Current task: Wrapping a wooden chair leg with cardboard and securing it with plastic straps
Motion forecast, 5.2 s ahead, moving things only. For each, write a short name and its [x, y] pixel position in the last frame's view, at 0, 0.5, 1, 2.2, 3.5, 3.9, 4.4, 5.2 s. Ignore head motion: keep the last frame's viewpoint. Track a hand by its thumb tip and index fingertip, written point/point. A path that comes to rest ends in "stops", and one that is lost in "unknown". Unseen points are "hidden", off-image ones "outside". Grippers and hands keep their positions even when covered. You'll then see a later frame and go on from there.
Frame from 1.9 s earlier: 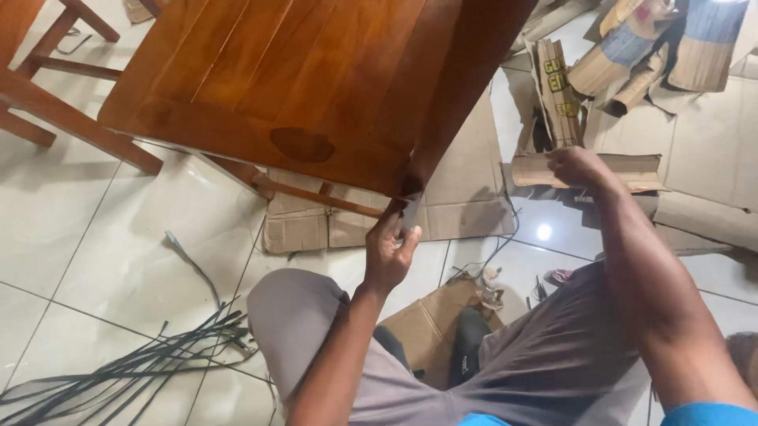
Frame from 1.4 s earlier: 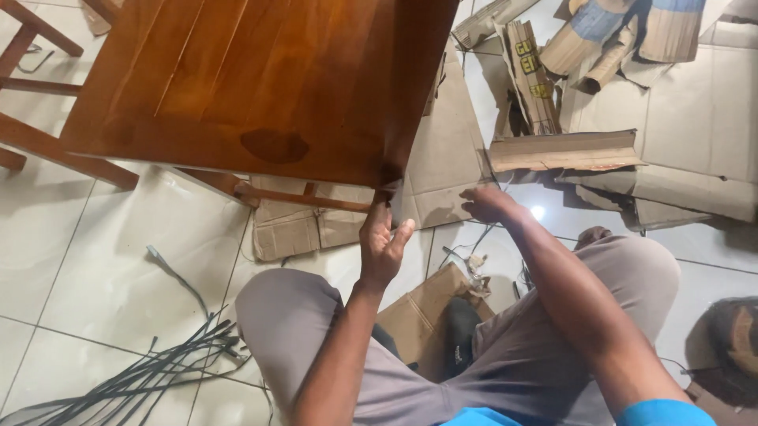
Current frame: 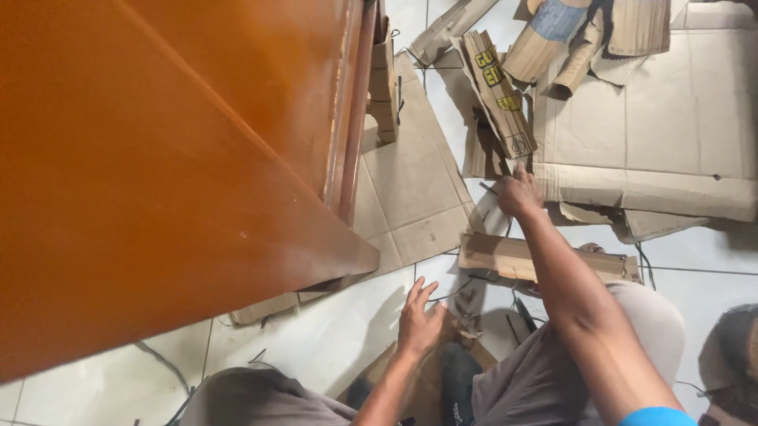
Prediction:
long curved cardboard piece with yellow labels: [499, 97] [499, 140] [474, 201] [369, 257] [374, 249] [374, 252] [379, 250] [386, 259]
left hand: [443, 307]/[437, 286] [437, 303]/[435, 281] [417, 300]/[412, 279] [364, 273]/[363, 265] [387, 277]/[352, 250] [394, 282]/[349, 256] [389, 286]/[349, 258] [345, 303]/[323, 277]
right hand: [510, 189]/[502, 184] [509, 202]/[523, 200] [457, 294]/[455, 276] [370, 283]/[381, 224] [390, 283]/[395, 256] [392, 283]/[402, 237] [376, 289]/[397, 266] [391, 347]/[412, 334]

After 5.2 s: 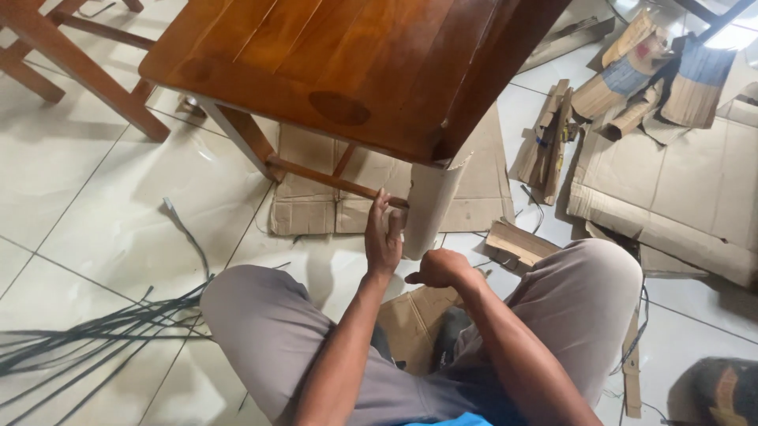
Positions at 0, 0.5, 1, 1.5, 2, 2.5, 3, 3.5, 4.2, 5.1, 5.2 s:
long curved cardboard piece with yellow labels: [430, 206] [430, 206] [430, 206] [430, 206] [430, 206] [430, 206] [430, 206] [430, 206] [430, 206] [444, 175] [444, 167]
short black plastic strap: hidden hidden [249, 320] [249, 320] [249, 320] [249, 320] [249, 339] [262, 336] [271, 273] [399, 219] [405, 210]
thin black plastic strap scrap: hidden hidden [285, 273] [286, 270] [324, 267] [312, 274] [286, 299] [285, 297] hidden hidden hidden
left hand: [398, 211]/[383, 191] [353, 234]/[340, 223] [324, 295]/[309, 294] [305, 287]/[304, 280] [319, 259]/[309, 252] [302, 289]/[303, 282] [281, 333]/[274, 327] [250, 353]/[250, 352] [296, 259]/[288, 255] [436, 192]/[417, 165] [438, 182]/[421, 152]
right hand: [410, 281]/[428, 280] [362, 287]/[368, 278] [337, 298]/[342, 284] [341, 290]/[341, 281] [340, 263]/[337, 261] [322, 290]/[321, 284] [298, 321]/[297, 314] [308, 314]/[307, 308] [308, 264]/[310, 266] [451, 195]/[463, 173] [451, 186]/[463, 162]

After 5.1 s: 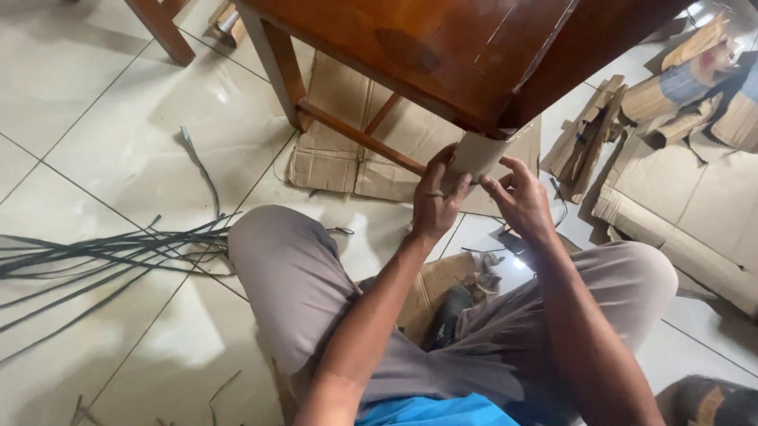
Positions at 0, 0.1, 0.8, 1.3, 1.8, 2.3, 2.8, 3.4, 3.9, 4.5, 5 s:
long curved cardboard piece with yellow labels: [475, 160] [476, 152] [488, 149] [487, 150] [482, 150] [477, 154] [473, 155] [473, 156] [479, 154] [484, 155] [488, 156]
short black plastic strap: [438, 194] [445, 187] [485, 156] [485, 155] [490, 160] [474, 151] [468, 150] [467, 150] [457, 133] [485, 156] [493, 167]
left hand: [471, 174]/[456, 144] [475, 164]/[463, 130] [509, 159]/[497, 132] [505, 154]/[493, 128] [495, 165]/[488, 140] [471, 114]/[476, 129] [467, 119]/[471, 126] [463, 125]/[470, 127] [456, 140]/[458, 139] [466, 164]/[472, 171] [478, 173]/[479, 176]
right hand: [484, 180]/[498, 159] [485, 171]/[499, 149] [484, 164]/[495, 154] [627, 146]/[629, 136] [477, 161]/[506, 116] [469, 153]/[489, 131] [466, 154]/[488, 130] [466, 155]/[487, 125] [466, 154]/[488, 127] [472, 158]/[498, 135] [495, 178]/[495, 172]

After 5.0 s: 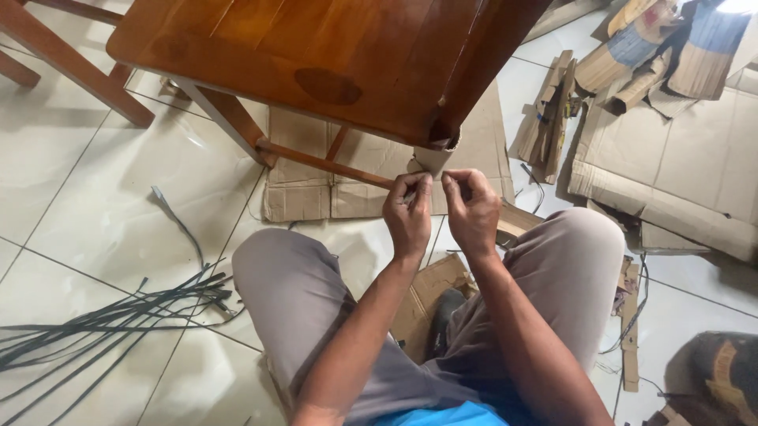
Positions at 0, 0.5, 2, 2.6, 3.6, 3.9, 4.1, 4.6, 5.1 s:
short black plastic strap: [431, 175] [428, 179] [426, 171] [426, 177] [431, 170] [426, 175] [425, 175] [423, 163] [420, 163]
left hand: [428, 179]/[430, 181] [436, 180]/[438, 187] [421, 185]/[422, 184] [416, 171]/[422, 179] [428, 184]/[433, 171] [423, 185]/[423, 180] [420, 183]/[421, 181] [403, 166]/[402, 170] [400, 161]/[400, 161]
right hand: [446, 180]/[446, 174] [430, 203]/[428, 203] [438, 178]/[437, 183] [429, 179]/[432, 179] [433, 182]/[433, 182] [431, 182]/[429, 180] [430, 181]/[431, 178] [450, 163]/[450, 164] [443, 177]/[443, 182]

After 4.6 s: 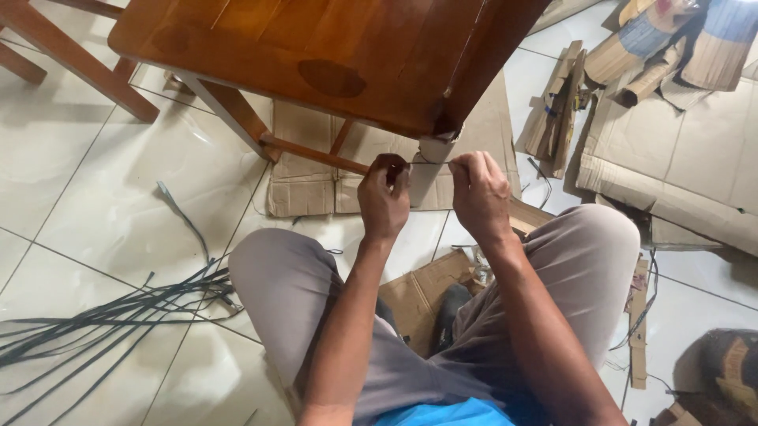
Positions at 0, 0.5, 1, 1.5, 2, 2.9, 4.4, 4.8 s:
left hand: [408, 166]/[407, 170] [404, 161]/[404, 161] [398, 176]/[398, 172] [431, 191]/[432, 191] [431, 189]/[431, 193] [425, 175]/[436, 167] stops
right hand: [455, 162]/[455, 163] [448, 177]/[448, 182] [451, 173]/[448, 178] [451, 162]/[452, 165] [442, 180]/[438, 171] [435, 172]/[437, 175] stops

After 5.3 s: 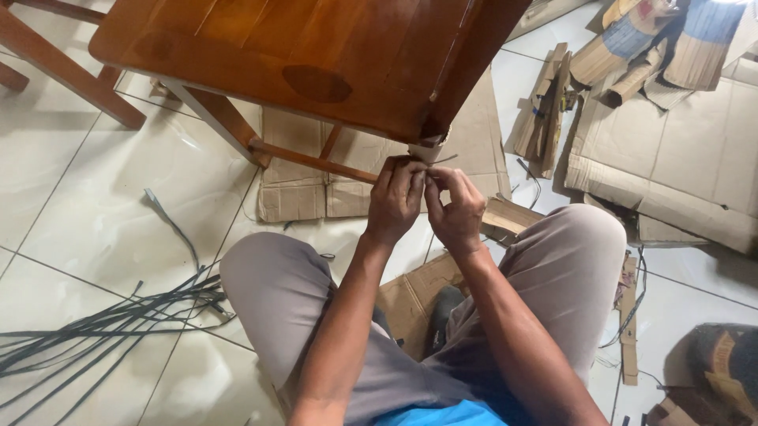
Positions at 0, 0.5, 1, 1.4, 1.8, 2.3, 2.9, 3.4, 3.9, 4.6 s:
left hand: [421, 172]/[425, 169] [421, 174]/[421, 171] [412, 168]/[411, 167] [406, 166]/[410, 168] [418, 167]/[413, 166] [414, 164]/[410, 165] [405, 166]/[404, 166] [385, 176]/[386, 179] [351, 202]/[353, 203] [279, 273]/[286, 266]
right hand: [427, 176]/[426, 170] [428, 182]/[426, 173] [430, 180]/[429, 174] [444, 174]/[443, 173] [435, 181]/[437, 180] [440, 186]/[441, 189] [440, 193]/[443, 194] [419, 215]/[417, 212] [403, 229]/[401, 229] [348, 263]/[346, 261]

